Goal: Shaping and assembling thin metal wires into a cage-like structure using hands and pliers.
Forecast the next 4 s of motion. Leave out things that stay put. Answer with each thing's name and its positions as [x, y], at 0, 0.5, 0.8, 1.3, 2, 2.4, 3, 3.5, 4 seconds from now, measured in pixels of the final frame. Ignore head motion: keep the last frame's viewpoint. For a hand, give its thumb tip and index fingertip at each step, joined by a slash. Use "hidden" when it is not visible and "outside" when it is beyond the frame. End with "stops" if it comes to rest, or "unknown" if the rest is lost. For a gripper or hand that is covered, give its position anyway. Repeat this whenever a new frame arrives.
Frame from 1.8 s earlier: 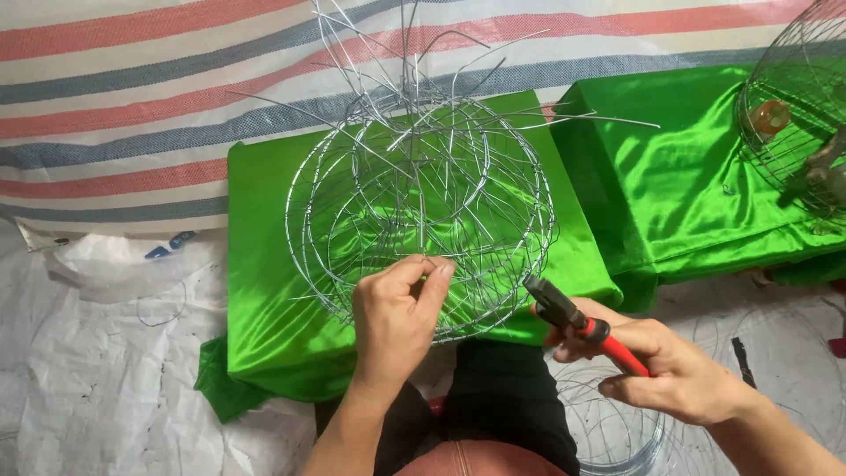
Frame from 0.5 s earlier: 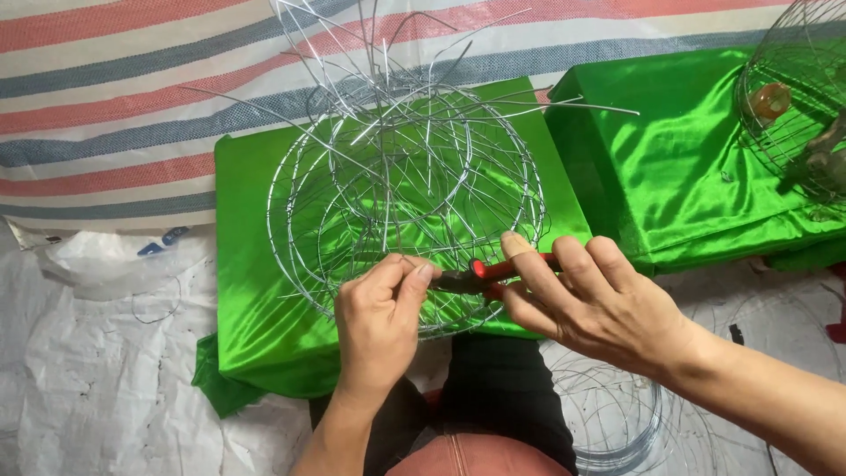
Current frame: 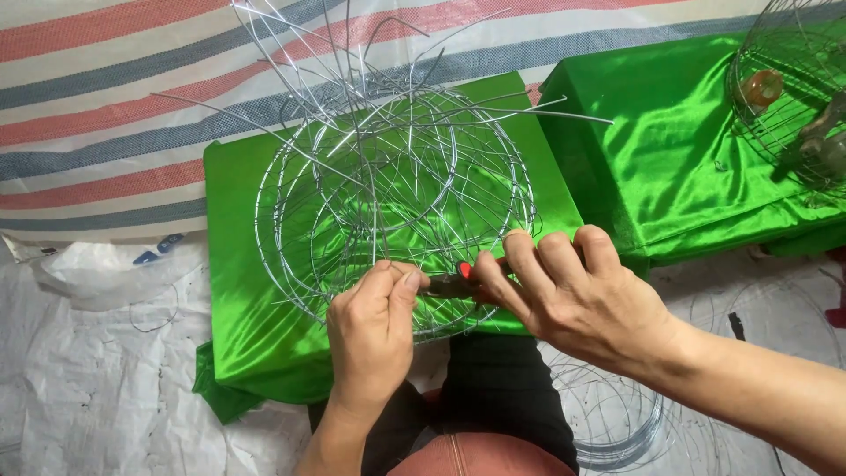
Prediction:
red and black pliers: [476, 278] [475, 281] [501, 288] [489, 379] [437, 346] [433, 347] [441, 357] [433, 349] [427, 344]
left hand: [410, 273]/[423, 283] [415, 274]/[423, 281] [430, 275]/[424, 270] [417, 269]/[423, 263] [413, 270]/[427, 268] [418, 272]/[417, 270] [415, 264]/[420, 262] [412, 264]/[410, 272] [421, 273]/[410, 271]
right hand: [490, 275]/[489, 252] [489, 289]/[483, 248] [490, 313]/[489, 265] [500, 437]/[477, 379] [448, 430]/[428, 381] [428, 419]/[431, 395] [451, 437]/[422, 374] [440, 428]/[413, 372] [411, 412]/[419, 395]

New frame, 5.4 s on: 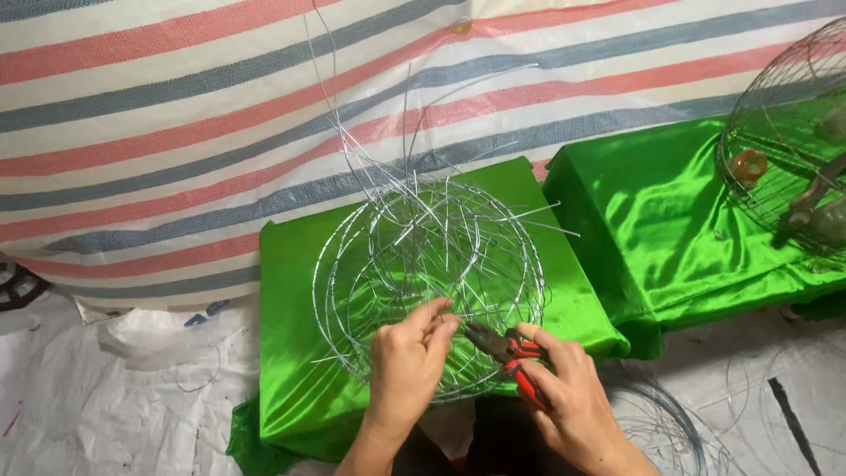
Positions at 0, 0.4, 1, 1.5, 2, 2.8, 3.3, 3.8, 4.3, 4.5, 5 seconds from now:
red and black pliers: [516, 354] [495, 303] [485, 280] [491, 271] [551, 281] [552, 285] [554, 307] stops
unfinished silver wire cage: [427, 288] [419, 284] [419, 279] [422, 278] [436, 270] [430, 279] [428, 280] [422, 281] [410, 285] stops
left hand: [453, 322]/[447, 300] [446, 320]/[445, 302] [446, 316]/[450, 306] [449, 316]/[453, 330] [427, 319]/[419, 302] [470, 339]/[439, 320] [456, 337]/[439, 312] [454, 333]/[438, 331] [453, 333]/[443, 320] [457, 336]/[450, 337] [470, 332]/[456, 325]
right hand: [520, 383]/[512, 362] [531, 302]/[520, 299] [518, 281]/[508, 273] [529, 268]/[528, 260] [596, 284]/[563, 280] [549, 313]/[555, 291] [540, 326]/[541, 307] [447, 294]/[444, 263] [435, 271]/[432, 279] [448, 293]/[444, 286] [434, 261]/[433, 246]

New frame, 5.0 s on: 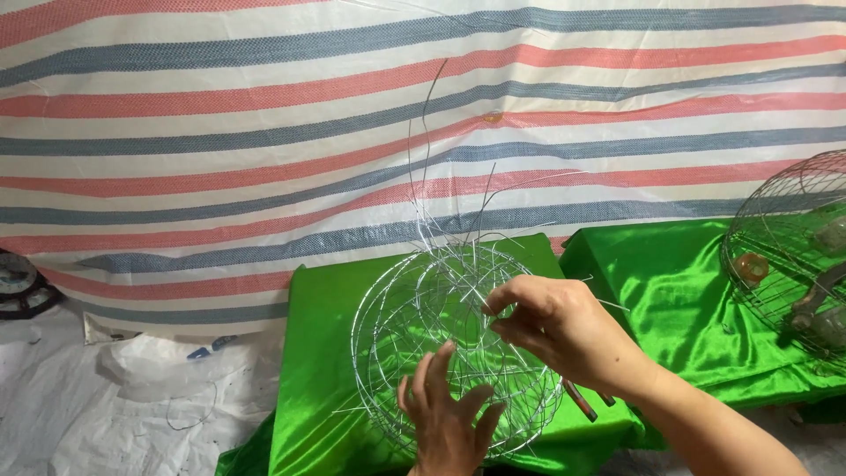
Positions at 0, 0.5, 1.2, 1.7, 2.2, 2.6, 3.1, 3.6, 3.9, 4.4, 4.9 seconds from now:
unfinished silver wire cage: [457, 350] [458, 358] [467, 363] [467, 367] [478, 367] [482, 367] [472, 364] [470, 367] [469, 367] [466, 365] [465, 361]
left hand: [504, 400]/[489, 391] [506, 367]/[512, 366] [511, 377]/[517, 372] [519, 375]/[518, 358] [527, 348]/[535, 323] [511, 391]/[519, 364] [498, 399]/[494, 398] [489, 395]/[486, 360] [496, 400]/[487, 380] [491, 389]/[469, 355] [479, 388]/[465, 346]
right hand: [490, 329]/[491, 316] [515, 339]/[474, 318] [515, 331]/[517, 324] [529, 337]/[563, 335] [523, 313]/[535, 313] [551, 282]/[538, 272] [572, 351]/[604, 351] [486, 344]/[479, 340] [454, 339]/[450, 329] [468, 326]/[467, 319] [464, 327]/[476, 332]

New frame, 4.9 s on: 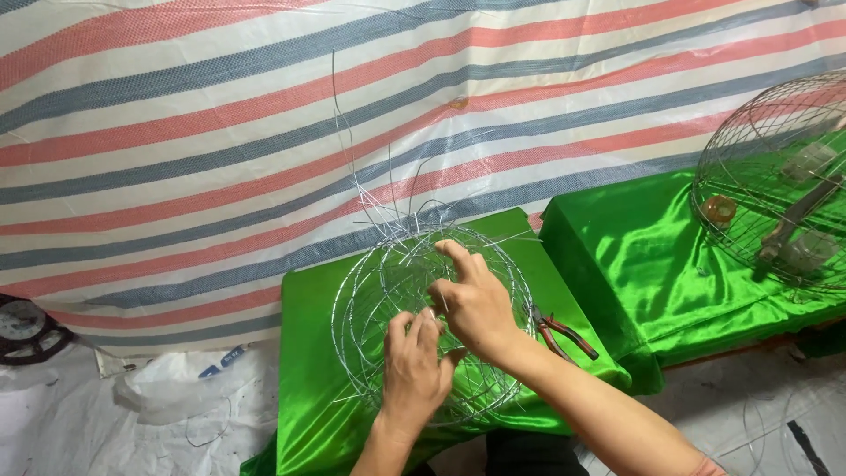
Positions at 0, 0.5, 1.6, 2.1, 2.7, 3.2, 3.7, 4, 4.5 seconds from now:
left hand: [452, 350]/[432, 311] [454, 343]/[440, 313] [447, 353]/[427, 318] [443, 340]/[418, 305] [426, 339]/[427, 304] [423, 292]/[419, 283] [433, 320]/[420, 300] [437, 312]/[426, 290] [429, 311]/[435, 285]
right hand: [427, 293]/[440, 297] [470, 388]/[465, 365] [465, 350]/[444, 357] [461, 349]/[456, 353] [462, 336]/[462, 321] [464, 331]/[463, 319] [468, 334]/[458, 320] [478, 344]/[453, 313] [456, 336]/[445, 340]

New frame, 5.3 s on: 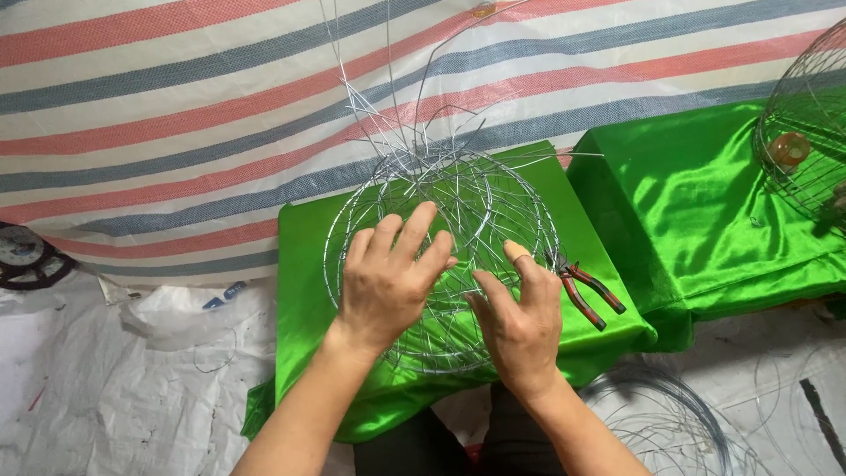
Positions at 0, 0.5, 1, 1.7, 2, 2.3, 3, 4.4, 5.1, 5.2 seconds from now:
left hand: [458, 256]/[440, 235] [458, 267]/[440, 254] [474, 295]/[467, 237] [472, 285]/[454, 250] [462, 278]/[457, 240] [464, 286]/[450, 266] [464, 299]/[439, 252] [464, 291]/[453, 273] [460, 279]/[445, 275] [462, 281]/[442, 275]
right hand: [469, 287]/[478, 275] [476, 281]/[474, 267] [470, 281]/[469, 283] [486, 320]/[496, 334] [492, 356]/[503, 364] [498, 365]/[508, 372] [511, 361]/[522, 372] [533, 364]/[506, 381] [506, 353]/[489, 381] [512, 351]/[495, 380]

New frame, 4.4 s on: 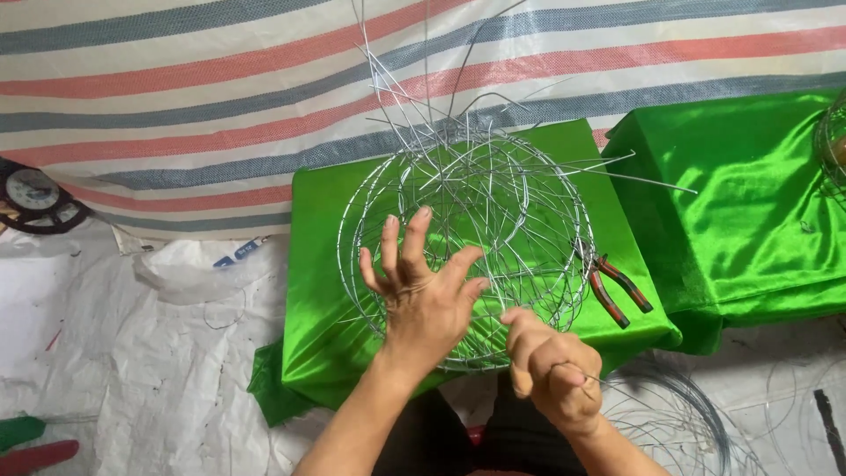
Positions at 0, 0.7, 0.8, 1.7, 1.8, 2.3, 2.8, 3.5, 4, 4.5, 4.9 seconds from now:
red and black pliers: [603, 275] [603, 275] [603, 275] [603, 275] [603, 275] [602, 273] [602, 271] [586, 409] [489, 345] stops
unfinished silver wire cage: [463, 250] [460, 247] [458, 247] [473, 275] [472, 276] [475, 264] [488, 263] [482, 260] [478, 258] [478, 256] [484, 252]
left hand: [487, 280]/[477, 260] [484, 267]/[469, 261] [486, 271]/[465, 261] [483, 272]/[473, 283] [491, 277]/[475, 289] [479, 267]/[475, 268] [485, 253]/[469, 266] [492, 263]/[474, 260] [487, 263]/[476, 264] [484, 261]/[471, 265] [481, 258]/[465, 275]
right hand: [569, 378]/[531, 387] [545, 368]/[516, 390] [554, 368]/[524, 391] [468, 300]/[468, 296] [485, 275]/[483, 286] [537, 301]/[536, 274] [592, 291]/[605, 288] outside/[565, 443] [506, 428]/[466, 371] [502, 418]/[480, 376] [507, 412]/[491, 378]

